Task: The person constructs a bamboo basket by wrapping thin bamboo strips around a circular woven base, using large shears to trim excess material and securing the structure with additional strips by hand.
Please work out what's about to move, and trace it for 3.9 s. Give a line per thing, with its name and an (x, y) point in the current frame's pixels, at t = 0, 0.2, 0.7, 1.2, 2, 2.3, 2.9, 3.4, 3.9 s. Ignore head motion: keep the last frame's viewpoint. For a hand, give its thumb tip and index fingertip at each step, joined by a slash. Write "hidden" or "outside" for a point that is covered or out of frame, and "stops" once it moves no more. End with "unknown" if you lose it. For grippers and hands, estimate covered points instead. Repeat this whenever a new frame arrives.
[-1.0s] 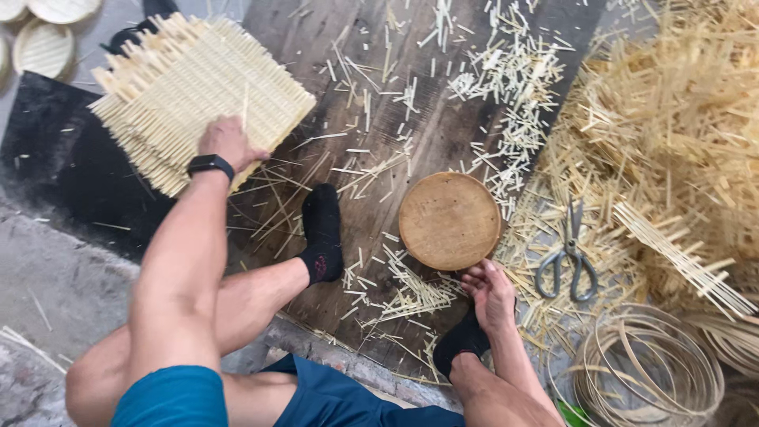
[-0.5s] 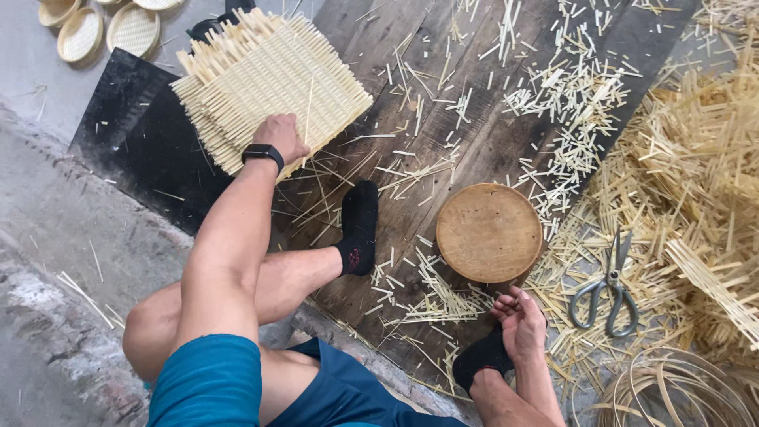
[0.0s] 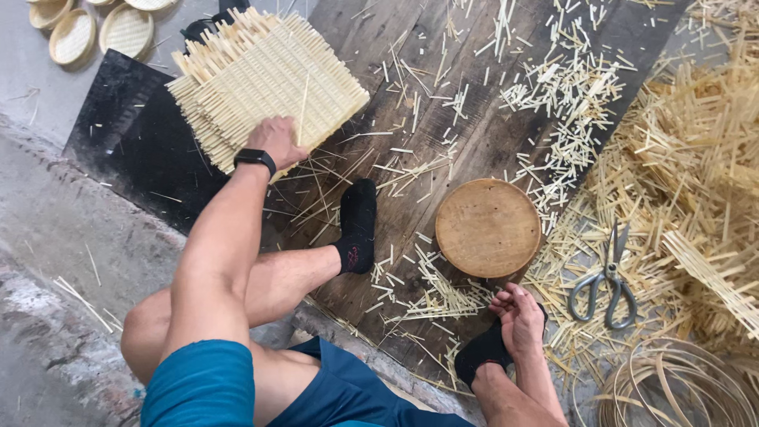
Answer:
woven bamboo mat: (276, 95) (273, 73) (487, 152) (508, 139) (503, 245) stops
woven bamboo mat: hidden (273, 107) (354, 125) stops
thin bamboo hoop: hidden hidden hidden hidden hidden hidden outside (558, 292) (518, 291)
left hand: (305, 151)/(290, 132) (287, 105)/(288, 100) (423, 215)/(434, 169) (469, 176)/(481, 167) (449, 228)/(445, 216) (460, 230)/(441, 197) (525, 284)/(531, 236) (523, 220)/(527, 239) (501, 221)/(482, 233)
right hand: (521, 292)/(510, 287) (521, 294)/(511, 289) (551, 300)/(537, 293) (543, 304)/(532, 299) (539, 279)/(541, 278) (564, 288)/(574, 286) (666, 424)/outside (653, 334)/(676, 309) (610, 276)/(610, 317)

